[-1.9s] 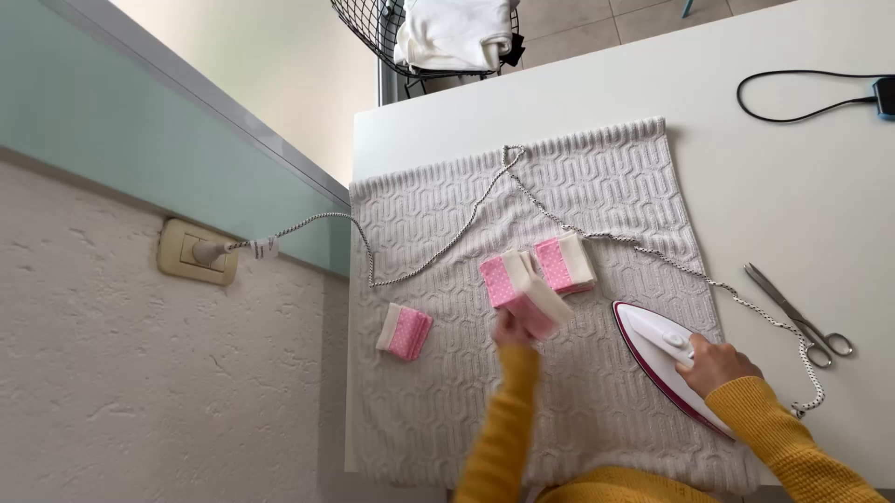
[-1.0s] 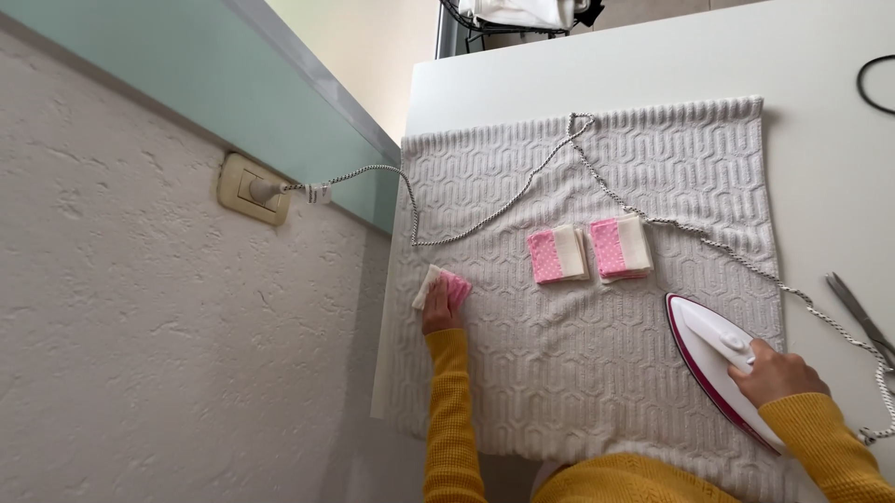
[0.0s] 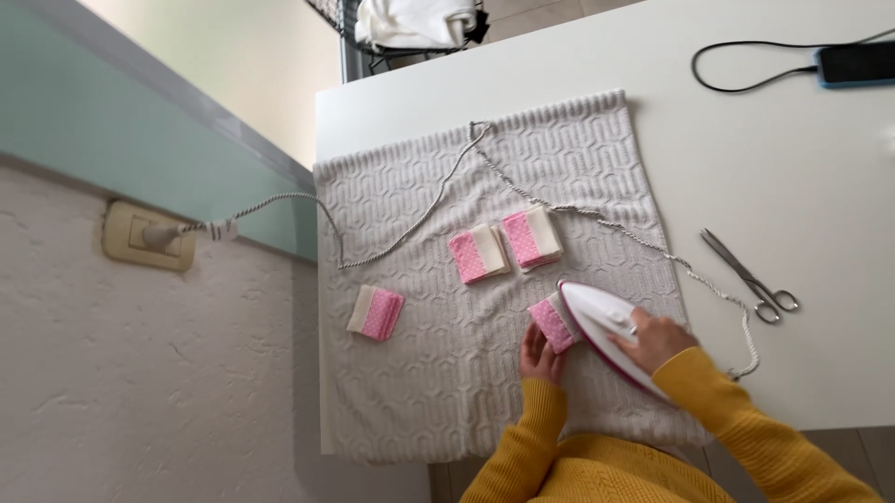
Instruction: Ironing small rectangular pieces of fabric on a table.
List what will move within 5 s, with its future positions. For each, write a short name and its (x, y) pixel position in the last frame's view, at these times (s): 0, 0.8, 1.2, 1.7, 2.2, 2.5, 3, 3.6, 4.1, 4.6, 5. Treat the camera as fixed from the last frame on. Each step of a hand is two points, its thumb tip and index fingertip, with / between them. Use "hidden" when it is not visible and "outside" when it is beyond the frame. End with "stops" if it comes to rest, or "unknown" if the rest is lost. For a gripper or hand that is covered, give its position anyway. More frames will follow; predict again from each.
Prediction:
white and magenta iron: (615, 333) (572, 340) (562, 333) (569, 339) (571, 341) (578, 333) (629, 333) (638, 334) (567, 319) (571, 337) (558, 324)
pink and cream fabric piece: (557, 321) hidden hidden hidden hidden (536, 322) (556, 316) (552, 317) (540, 331) stops
left hand: (546, 344)/(529, 324) (528, 361)/(513, 330) (526, 360)/(511, 330) (527, 360)/(512, 331) (526, 360)/(512, 329) (523, 333)/(508, 309) (541, 309)/(529, 297) (562, 340)/(560, 332) (542, 379)/(542, 366) (540, 378)/(538, 370) (541, 380)/(538, 373)
right hand: (611, 335)/(633, 320) (564, 342)/(587, 327) (561, 338)/(582, 327) (564, 341)/(585, 328) (567, 341)/(588, 326) (578, 333)/(598, 320) (630, 332)/(651, 324) (635, 333)/(659, 321) (573, 327)/(588, 316) (571, 342)/(583, 318) (564, 337)/(579, 318)

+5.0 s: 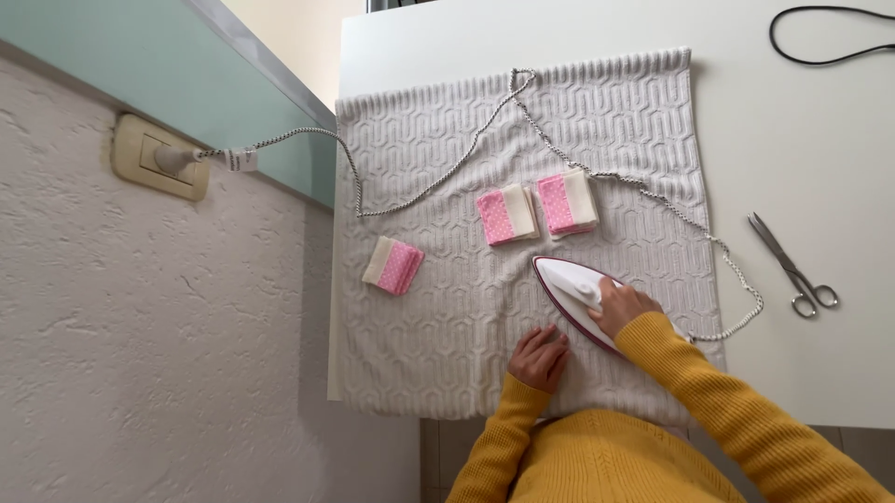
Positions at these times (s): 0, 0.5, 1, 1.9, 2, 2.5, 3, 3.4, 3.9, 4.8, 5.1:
white and magenta iron: (589, 300) (593, 311) (599, 321) (601, 322) (592, 308) (600, 313) (620, 308) (657, 297) (663, 297) stops
pink and cream fabric piece: (577, 303) (577, 303) (577, 303) (577, 303) (577, 303) (577, 303) (577, 303) (588, 298) (581, 289) (507, 216) (507, 216)
left hand: (565, 354)/(563, 347) (564, 353)/(563, 344) (564, 351)/(562, 342) (567, 351)/(565, 344) (568, 352)/(565, 344) (569, 351)/(567, 342) (554, 297)/(549, 291) (561, 285)/(549, 283) (557, 279)/(550, 275) (430, 249)/(421, 239) (407, 269)/(398, 252)
right hand: (594, 314)/(611, 297) (596, 321)/(615, 304) (601, 328)/(615, 308) (604, 328)/(620, 308) (600, 323)/(618, 307) (604, 326)/(621, 308) (625, 311)/(642, 297) (664, 297)/(681, 286) (664, 294)/(685, 279) stops

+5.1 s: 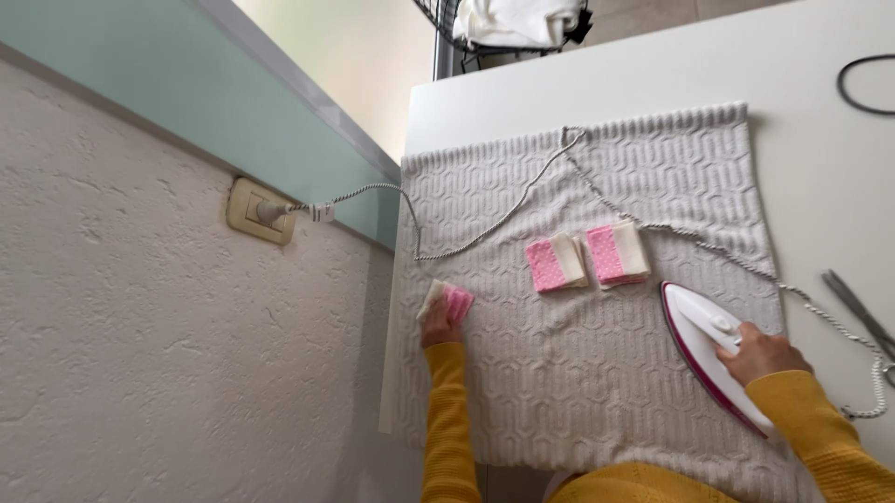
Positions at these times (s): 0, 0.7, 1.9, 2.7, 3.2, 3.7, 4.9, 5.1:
white and magenta iron: (715, 349) (710, 362) (637, 374) (623, 370) (633, 366) (648, 367) (645, 370) (630, 356)
pink and cream fabric piece: (446, 302) (638, 355) hidden hidden (560, 364) stops
left hand: (451, 309)/(442, 293) (618, 378)/(635, 368) (604, 406)/(581, 378) stops
right hand: (714, 348)/(739, 335) (715, 368)/(737, 350) (641, 383)/(653, 362) (629, 378)/(644, 358) (640, 367)/(653, 348) (653, 370)/(667, 349) (652, 382)/(659, 360) (643, 370)/(649, 351)

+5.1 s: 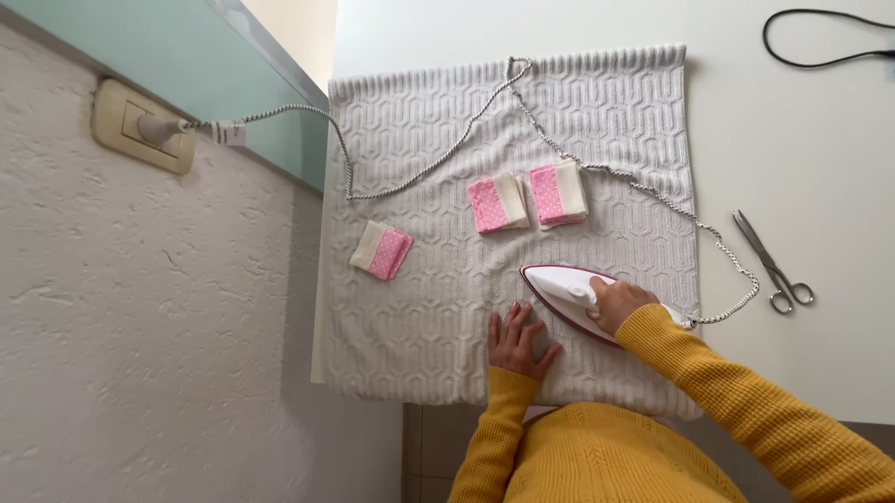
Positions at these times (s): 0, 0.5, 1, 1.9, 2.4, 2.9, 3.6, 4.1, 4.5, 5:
white and magenta iron: (585, 300) (604, 322) (607, 329) (604, 320) (600, 318) (640, 329) (675, 323) (623, 297) (616, 298) (596, 302)
pink and cream fabric piece: (554, 292) (554, 292) (554, 292) (554, 292) (597, 296) (633, 299) (711, 247) (688, 297) (665, 310) (625, 280)
left hand: (559, 349)/(540, 328) (561, 352)/(541, 333) (560, 353)/(541, 333) (561, 349)/(541, 330) (564, 349)/(543, 330) (569, 277)/(560, 268) (571, 276)/(568, 269) (586, 357)/(589, 331) (584, 359)/(586, 335) (559, 353)/(564, 346)
right hand: (597, 314)/(603, 294) (610, 331)/(616, 307) (612, 337)/(622, 317) (609, 334)/(618, 313) (607, 327)/(619, 310) (648, 337)/(660, 318) (679, 326)/(695, 308) (630, 307)/(640, 289) (627, 305)/(632, 287) (603, 311)/(614, 293)

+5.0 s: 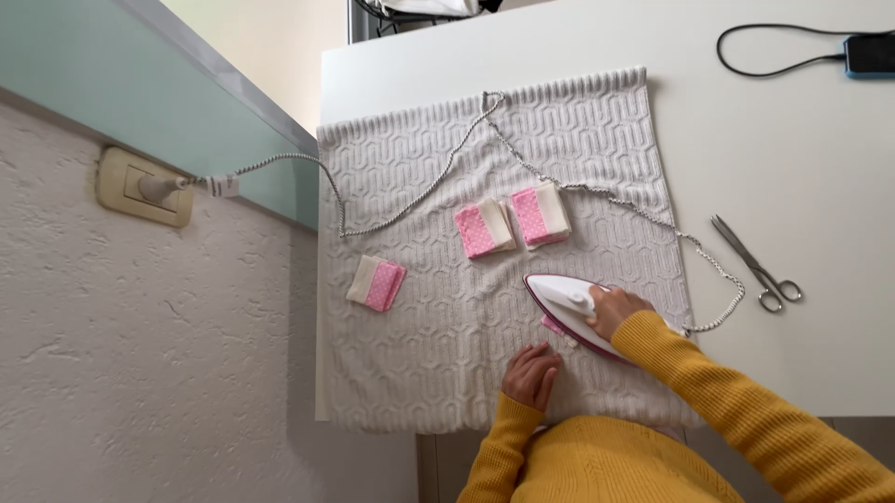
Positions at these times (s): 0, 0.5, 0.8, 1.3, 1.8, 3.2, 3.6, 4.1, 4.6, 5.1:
white and magenta iron: (585, 313) (584, 324) (580, 324) (612, 325) (637, 299) (658, 294) (655, 294) (654, 292) (601, 326) (575, 313)
pink and cream fabric piece: (559, 330) (559, 330) (559, 330) (559, 330) (590, 298) (485, 226) stops
pink and cream fabric piece: (376, 282) (376, 282) (376, 282) (376, 282) (376, 282) (376, 282) (377, 273) (536, 260) (550, 310) (542, 299)
left hand: (551, 368)/(556, 360) (551, 371)/(555, 366) (553, 373)/(556, 365) (555, 342)/(550, 318) (563, 296)/(557, 295) (426, 252)/(421, 244) (397, 284)/(384, 266) (502, 286)/(505, 276) (541, 335)/(549, 324) (525, 339)/(537, 328)
right hand: (592, 322)/(601, 303) (589, 330)/(596, 313) (588, 335)/(596, 315) (624, 325)/(630, 303) (641, 300)/(656, 284) (661, 294)/(680, 279) (657, 290)/(677, 278) (655, 289)/(678, 277) (607, 332)/(620, 309) (586, 326)/(597, 306)

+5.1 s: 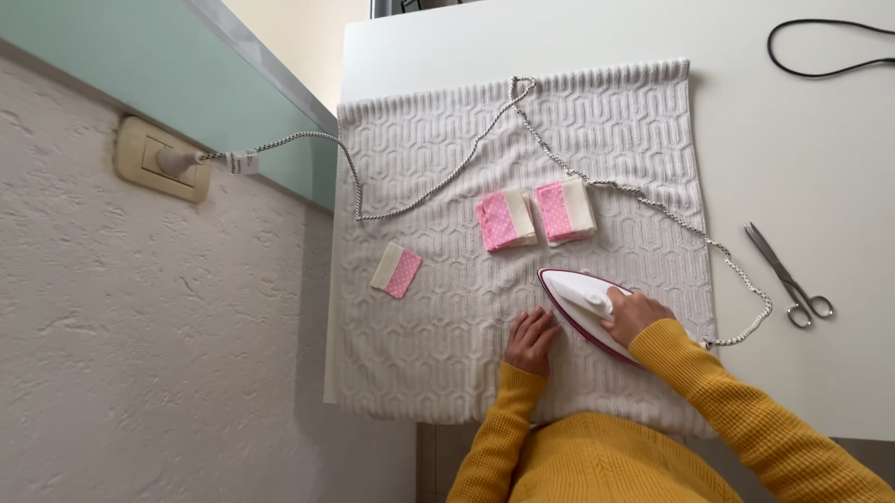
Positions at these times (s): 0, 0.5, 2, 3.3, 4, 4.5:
white and magenta iron: (597, 313) (604, 324) (590, 312) (614, 312) (616, 306) (611, 299)
pink and cream fabric piece: (583, 304) (585, 290) (585, 290) (585, 290) (585, 290) (630, 297)
left hand: (544, 337)/(557, 326) (543, 335)/(551, 333) (545, 335)/(555, 332) (561, 333)/(560, 302) (562, 289)/(544, 290) (563, 289)/(554, 288)
right hand: (608, 327)/(620, 308) (609, 332)/(618, 311) (600, 325)/(611, 309) (623, 314)/(634, 295) (624, 311)/(635, 294) (619, 305)/(631, 291)

